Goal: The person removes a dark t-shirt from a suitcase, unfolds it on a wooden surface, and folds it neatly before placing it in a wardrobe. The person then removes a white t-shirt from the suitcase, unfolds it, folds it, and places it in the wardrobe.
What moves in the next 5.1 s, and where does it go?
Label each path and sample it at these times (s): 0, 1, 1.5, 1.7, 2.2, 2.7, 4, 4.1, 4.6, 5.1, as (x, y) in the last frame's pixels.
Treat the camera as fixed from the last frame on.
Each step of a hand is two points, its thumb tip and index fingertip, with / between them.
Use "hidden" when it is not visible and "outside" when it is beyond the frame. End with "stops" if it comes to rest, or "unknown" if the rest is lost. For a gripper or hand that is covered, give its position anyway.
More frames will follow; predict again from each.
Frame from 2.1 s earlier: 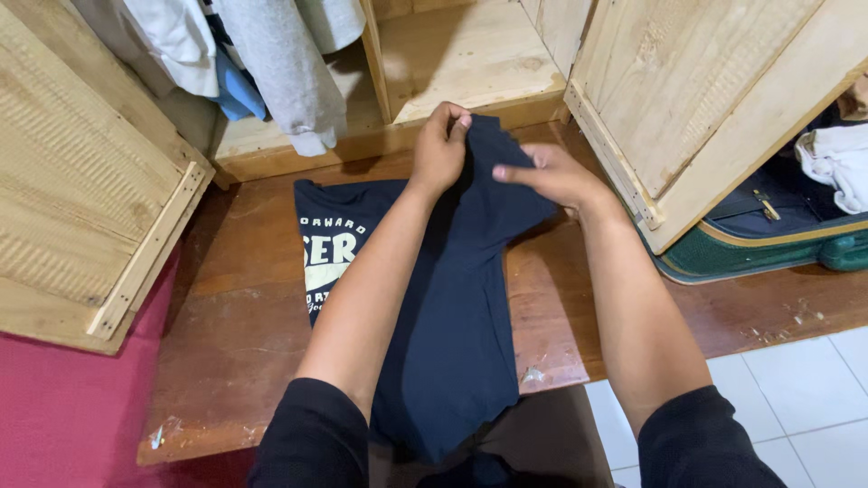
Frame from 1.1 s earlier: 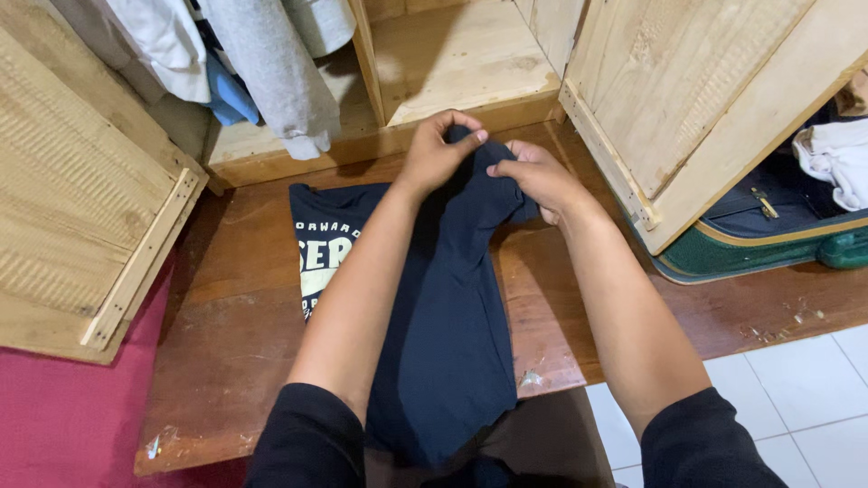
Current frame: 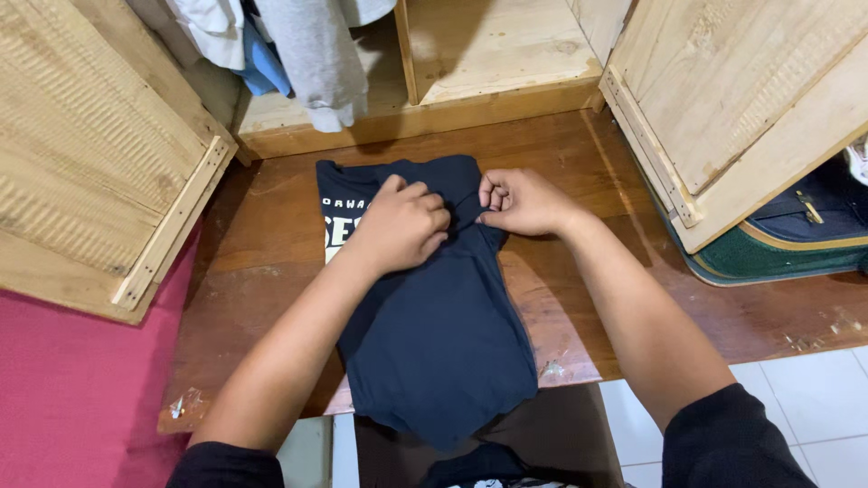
dark navy printed t-shirt: (427, 291) (432, 290) (436, 285) (428, 284) (442, 271) (481, 265) (476, 279) (476, 282) (481, 284) (485, 298)
left hand: (448, 245)/(441, 225) (398, 182)/(386, 187) (393, 170)/(379, 172) (376, 176)/(363, 175) (393, 172)/(373, 150) (468, 222)/(483, 197) (458, 213)/(461, 193) stops
right hand: (478, 223)/(486, 206) (469, 194)/(477, 199) (453, 200)/(467, 142) (454, 190)/(475, 160) (478, 162)/(478, 146) (523, 166)/(549, 118) (532, 247)/(505, 228) (526, 250)/(502, 238) (552, 355)/(535, 311) (569, 486)/outside

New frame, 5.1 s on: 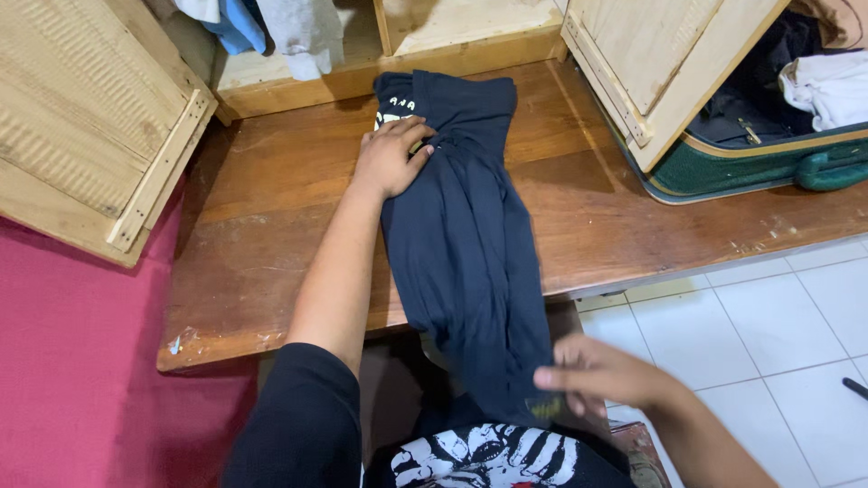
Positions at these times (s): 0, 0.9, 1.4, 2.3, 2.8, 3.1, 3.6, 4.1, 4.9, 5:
dark navy printed t-shirt: (458, 224) (465, 220) (449, 207) (461, 207) (443, 208) (443, 225) (453, 204) (454, 198) (446, 193) (447, 190)
left hand: (429, 150)/(430, 135) (469, 98)/(468, 69) (394, 159)/(389, 129) (462, 226)/(450, 174) (434, 216)/(424, 186) (496, 154)/(488, 146) (481, 111)/(481, 98) (501, 62)/(504, 52) (476, 71)/(481, 54) (481, 70)/(482, 49)
right hand: (541, 376)/(569, 400) (493, 108)/(501, 92) (559, 99)/(553, 93) (551, 24)/(558, 26) (548, 38)/(551, 59) (527, 82)/(526, 83) (523, 108)/(540, 129) (523, 81)/(535, 72) (522, 71)/(526, 66) (525, 60)/(528, 55)

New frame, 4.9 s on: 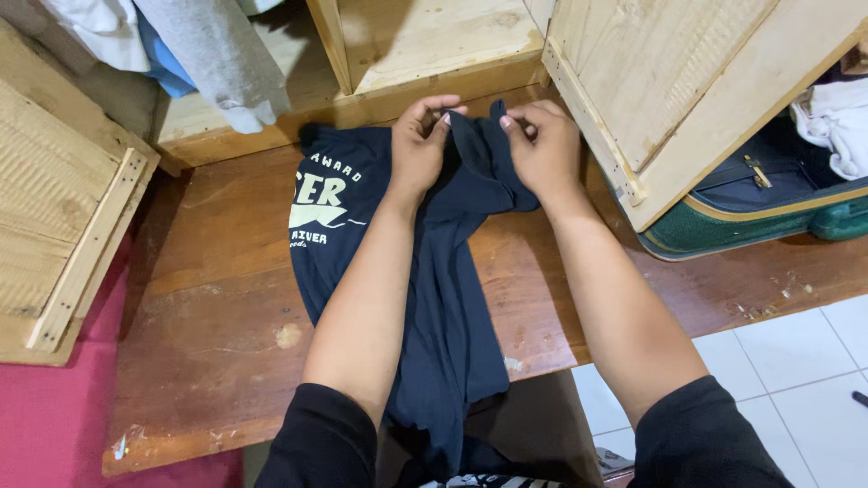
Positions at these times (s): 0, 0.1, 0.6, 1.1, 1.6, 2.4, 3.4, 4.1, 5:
left hand: (452, 117)/(456, 99) (458, 117)/(458, 94) (482, 120)/(472, 89) (481, 116)/(466, 78) (477, 116)/(484, 101) (482, 115)/(486, 91) (417, 76)/(413, 74) (448, 76)/(438, 64) (451, 85)/(447, 73)
right hand: (504, 121)/(509, 114) (506, 111)/(509, 105) (500, 113)/(497, 111) (496, 117)/(491, 114) (493, 128)/(487, 111) (498, 117)/(492, 115) (488, 161)/(506, 151) (459, 162)/(483, 143) (471, 161)/(484, 157)

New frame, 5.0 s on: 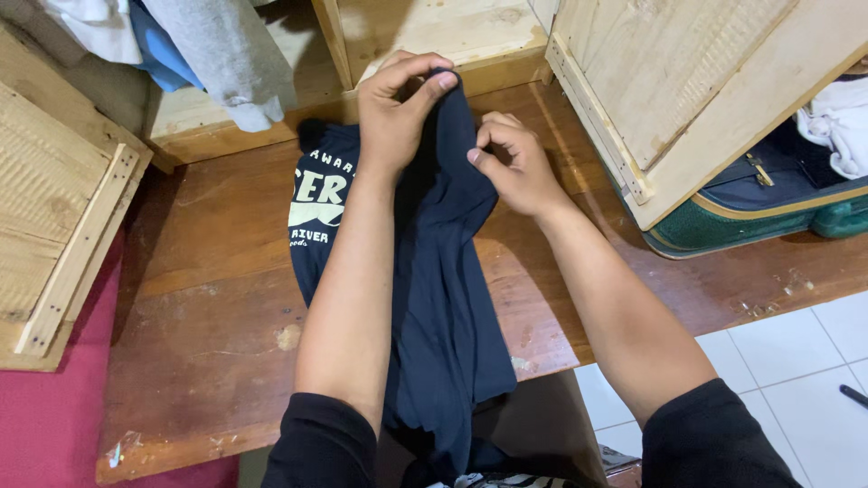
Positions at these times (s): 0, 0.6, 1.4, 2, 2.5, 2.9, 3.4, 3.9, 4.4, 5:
dark navy printed t-shirt: (420, 247) (421, 248) (422, 246) (421, 244) (421, 244) (422, 241) (410, 261) (403, 254) (406, 247) (405, 317)
left hand: (452, 79)/(448, 66) (464, 85)/(462, 68) (439, 44)/(429, 42) (404, 35)/(397, 34) (410, 51)/(404, 45) (436, 77)/(430, 55) (452, 183)/(447, 170) (359, 205)/(341, 170) (356, 220)/(323, 176) (493, 480)/(445, 479)
right hand: (471, 158)/(485, 154) (498, 145)/(488, 116) (504, 147)/(493, 138) (492, 144)/(512, 137) (517, 126)/(528, 94) (537, 132)/(540, 130) (531, 168)/(543, 145) (449, 175)/(443, 136) (469, 175)/(489, 124) (510, 440)/(533, 435)

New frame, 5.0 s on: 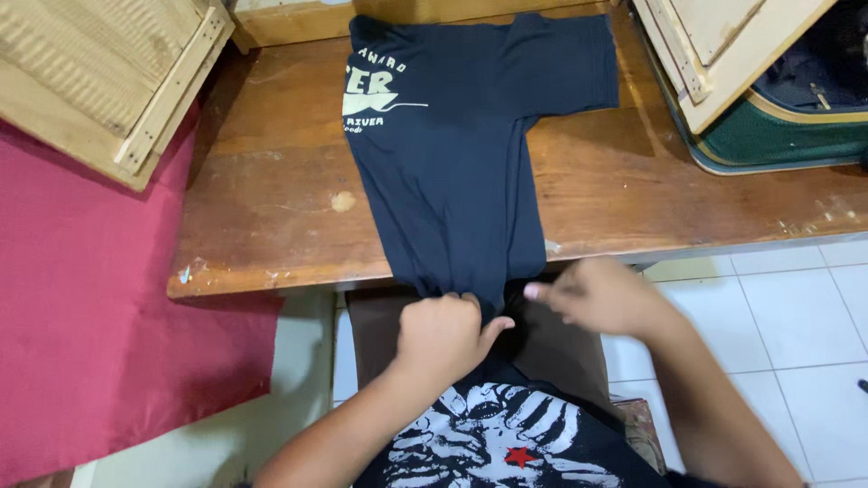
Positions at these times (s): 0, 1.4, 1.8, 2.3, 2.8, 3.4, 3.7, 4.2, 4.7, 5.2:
dark navy printed t-shirt: (450, 156) (452, 176) (451, 181) (454, 186) (453, 186) (455, 194) (442, 167) (450, 153) (459, 157) (458, 165)
left hand: (508, 324)/(464, 322) (564, 359)/(560, 360) (510, 379)/(459, 366) (533, 404)/(514, 405) (479, 321)/(449, 339) (384, 336)/(373, 342) (351, 298)/(338, 303) (492, 150)/(493, 103) (523, 147)/(526, 98) (441, 64)/(414, 40)
right hand: (528, 294)/(549, 305) (540, 352)/(528, 335) (538, 344)/(515, 327) (552, 332)/(525, 323) (551, 351)/(533, 344) (546, 344)/(527, 335) (575, 306)/(561, 313) (564, 52)/(615, 34) (560, 28)/(587, 11) (438, 21)/(446, 2)

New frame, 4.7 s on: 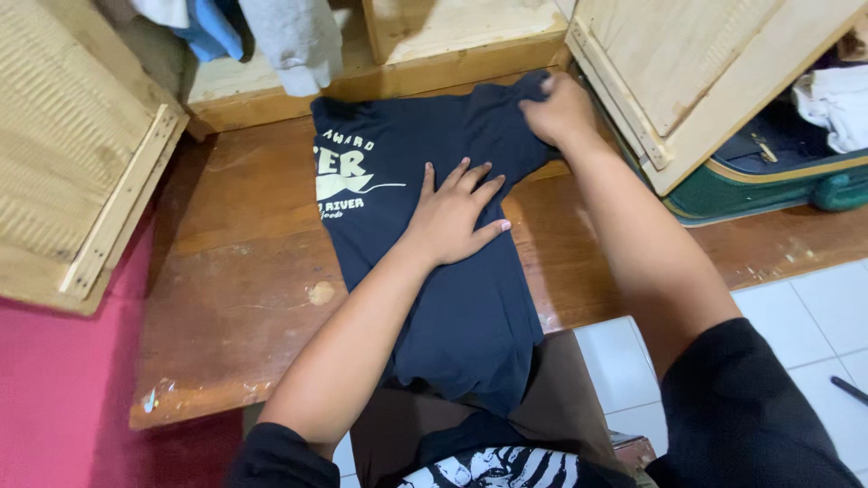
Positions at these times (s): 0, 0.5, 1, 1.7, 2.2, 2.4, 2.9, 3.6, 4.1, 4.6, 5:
dark navy printed t-shirt: (437, 233) (436, 238) (429, 237) (421, 237) (424, 236) (424, 237) (424, 239) (410, 253) (409, 266) (411, 285) (411, 303)
left hand: (503, 228)/(499, 178) (409, 144)/(377, 121) (406, 158)/(404, 119) (404, 170)/(407, 130) (404, 162)/(359, 130) (391, 174)/(360, 127) (395, 161)/(395, 124) (395, 415)/(407, 407) (389, 412)/(391, 406) (392, 471)/(402, 464) (288, 416)/(301, 405)
right hand: (522, 101)/(545, 83) (402, 107)/(407, 86) (428, 178)/(424, 138) (425, 169)/(430, 124) (430, 147)/(431, 120) (437, 157)/(434, 124) (438, 199)/(425, 160) (510, 375)/(478, 375) (478, 419)/(462, 414) (519, 455)/(499, 448) (537, 408)/(512, 366)

